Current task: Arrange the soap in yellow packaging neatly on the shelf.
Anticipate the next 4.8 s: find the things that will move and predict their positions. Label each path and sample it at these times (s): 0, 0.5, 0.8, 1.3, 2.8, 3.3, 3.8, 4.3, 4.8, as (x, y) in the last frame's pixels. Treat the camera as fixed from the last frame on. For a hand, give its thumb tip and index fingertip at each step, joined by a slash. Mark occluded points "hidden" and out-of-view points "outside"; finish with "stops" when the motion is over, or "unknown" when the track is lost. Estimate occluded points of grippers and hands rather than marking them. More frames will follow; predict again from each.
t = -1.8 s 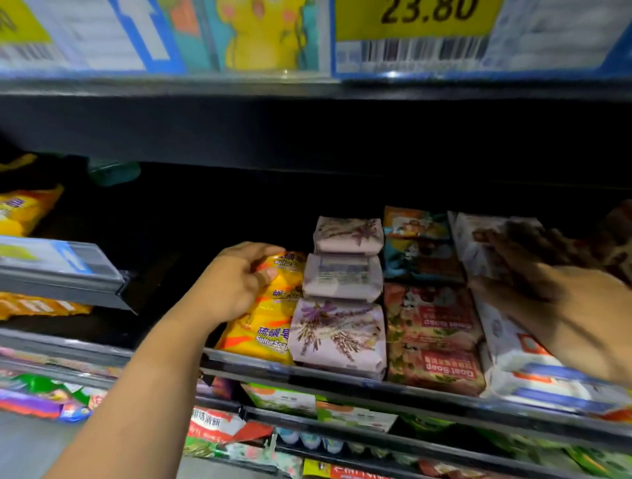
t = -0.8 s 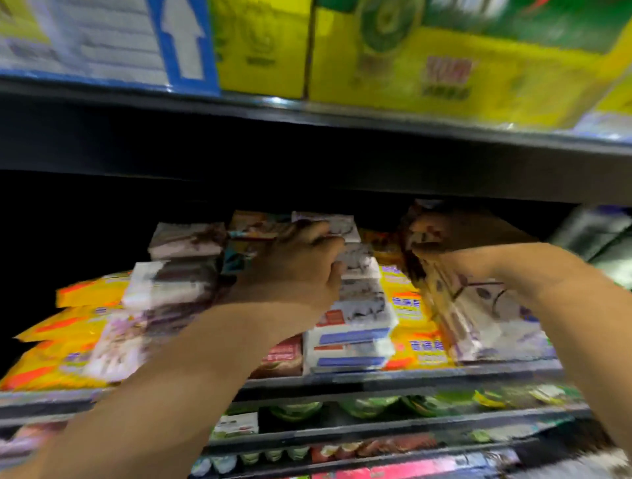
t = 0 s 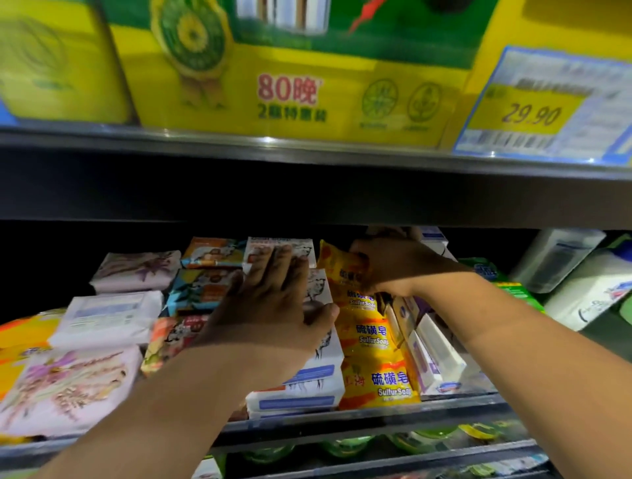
yellow sulfur soap packet: (345, 267) (381, 239) (400, 283) (387, 346) (333, 346) (288, 338) (272, 374) (243, 412) (120, 384)
left hand: (333, 300)/(303, 245) (331, 300)/(306, 246) (342, 307)/(336, 233) (390, 359)/(380, 328) (303, 369)/(302, 315) (267, 373)/(256, 327) (226, 376)/(214, 345) (198, 356)/(205, 368) (93, 408)/(92, 367)
right hand: (359, 283)/(346, 249) (385, 247)/(392, 258) (417, 302)/(429, 309) (446, 314)/(399, 321) (397, 435)/(373, 307) (322, 328)/(312, 311) (284, 407)/(306, 333) (270, 339)/(263, 363) (159, 333)/(149, 340)

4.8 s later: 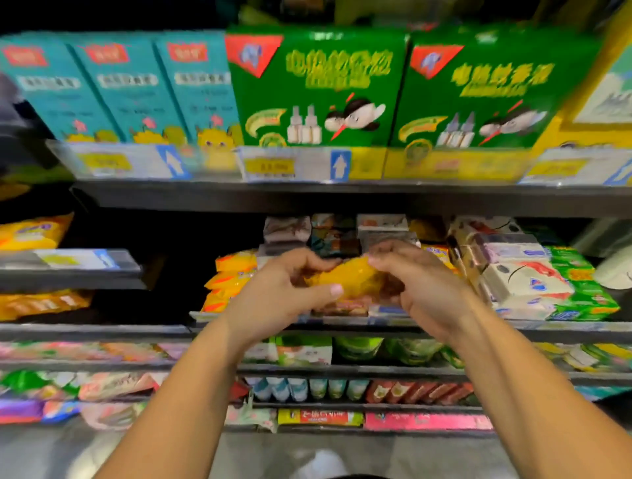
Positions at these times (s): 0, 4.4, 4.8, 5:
yellow sulfur soap packet: (348, 279) (239, 239) stops
right hand: (362, 260)/(364, 261) (429, 244)/(420, 225) (430, 236)/(420, 219) (433, 225)/(426, 209)

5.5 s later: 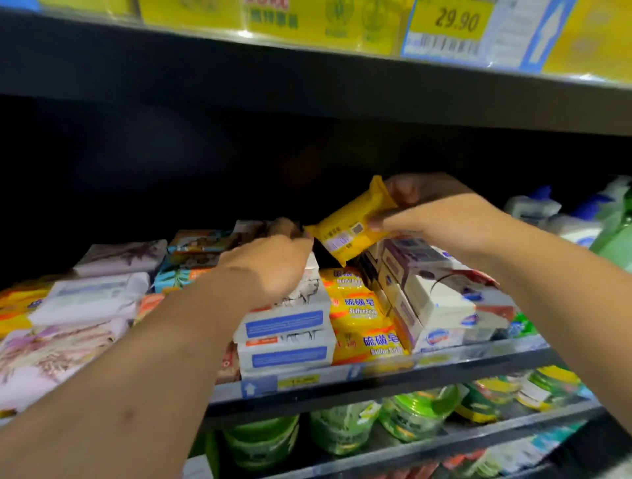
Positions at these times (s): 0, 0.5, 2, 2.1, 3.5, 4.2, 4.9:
yellow sulfur soap packet: (354, 224) (317, 293) (209, 346) (225, 344) (256, 318) (232, 396) (116, 327)
left hand: (302, 242)/(301, 241) (227, 335)/(271, 275) (154, 356)/(165, 341) (169, 340)/(158, 259) (216, 356)/(183, 279) (185, 348)/(183, 366) (125, 323)/(103, 281)
right hand: (364, 227)/(361, 209) (354, 288)/(327, 276) (263, 323)/(271, 260) (274, 312)/(289, 236) (281, 369)/(285, 275) (268, 358)/(257, 390) (145, 304)/(135, 268)

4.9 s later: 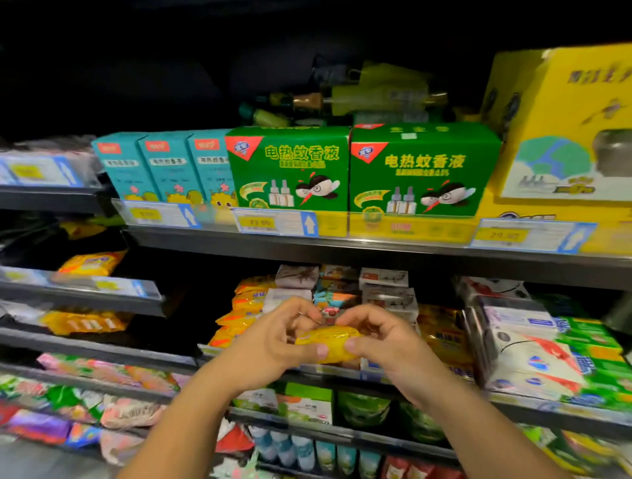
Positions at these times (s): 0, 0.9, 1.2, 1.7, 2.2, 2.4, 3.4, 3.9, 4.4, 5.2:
yellow sulfur soap packet: (328, 345) (256, 272) (257, 283) stops
yellow sulfur soap packet: (439, 316) (439, 316) (439, 316) hidden hidden hidden (435, 306) (483, 319) (463, 361) (445, 355)
left hand: (334, 346)/(321, 323) (240, 281)/(246, 267) (250, 291)/(262, 279) (295, 282)/(300, 285) (416, 311)/(404, 278) (414, 312)/(403, 283) (413, 310)/(403, 281) (417, 296)/(412, 270) (433, 365)/(445, 340) (427, 368)/(430, 332)
right hand: (343, 344)/(336, 324) (352, 306)/(365, 275) (352, 306)/(364, 274) (411, 281)/(415, 277) (435, 321)/(433, 301) (444, 324)/(432, 295) (440, 317)/(429, 292) (485, 328)/(492, 319) (479, 356)/(468, 333) (472, 355)/(454, 336)

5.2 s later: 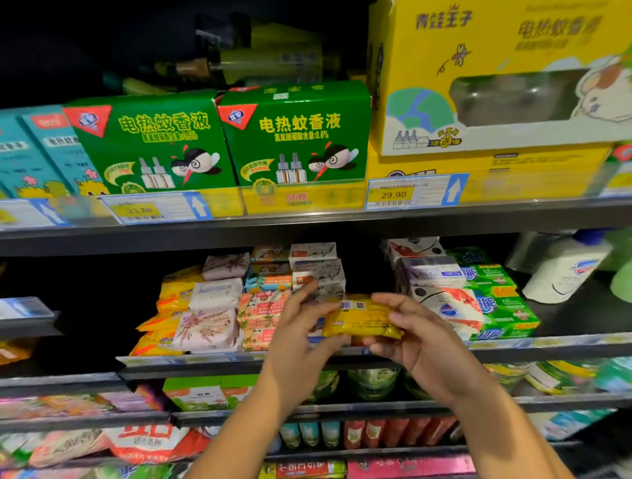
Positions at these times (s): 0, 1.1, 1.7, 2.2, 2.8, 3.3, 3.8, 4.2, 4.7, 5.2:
yellow sulfur soap packet: (362, 319) (354, 313) (346, 325) (374, 306) (353, 288) (306, 288) (163, 287) (172, 292) (179, 298) (172, 300)
left hand: (348, 335)/(346, 300) (340, 320)/(338, 304) (348, 316)/(333, 285) (348, 314)/(341, 297) (326, 296)/(324, 283) (310, 295)/(294, 275) (154, 291)/(150, 282) (159, 294)/(161, 285) (175, 304)/(176, 289) (243, 276)/(250, 268)
right hand: (385, 315)/(371, 299) (363, 322)/(365, 299) (344, 351)/(350, 314) (386, 304)/(391, 280) (393, 263)/(363, 298) (321, 292)/(314, 256) (284, 287)/(292, 256) (283, 287)/(293, 258) (281, 288)/(296, 266) (302, 265)/(324, 285)

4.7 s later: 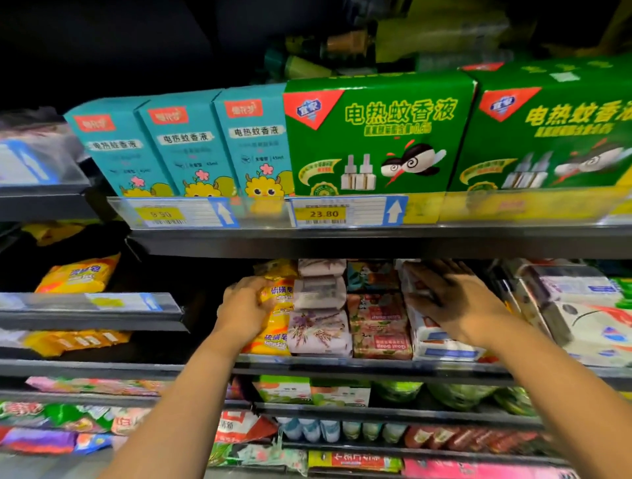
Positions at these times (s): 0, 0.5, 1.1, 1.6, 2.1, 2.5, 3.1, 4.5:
yellow sulfur soap packet: hidden hidden (493, 322) (493, 322) (496, 314) (496, 313) (582, 276) (587, 341)
left hand: (274, 300)/(272, 283) (362, 278)/(367, 270) (489, 288)/(459, 252) (477, 283)/(463, 251) (488, 288)/(456, 274) (467, 291)/(460, 283) (462, 282)/(461, 259) (516, 337)/(523, 325)
right hand: (411, 296)/(408, 268) (440, 272)/(458, 294) (509, 328)/(493, 301) (498, 343)/(481, 286) (502, 346)/(490, 294) (499, 324)/(488, 296) (586, 268)/(594, 273) (617, 386)/(551, 324)

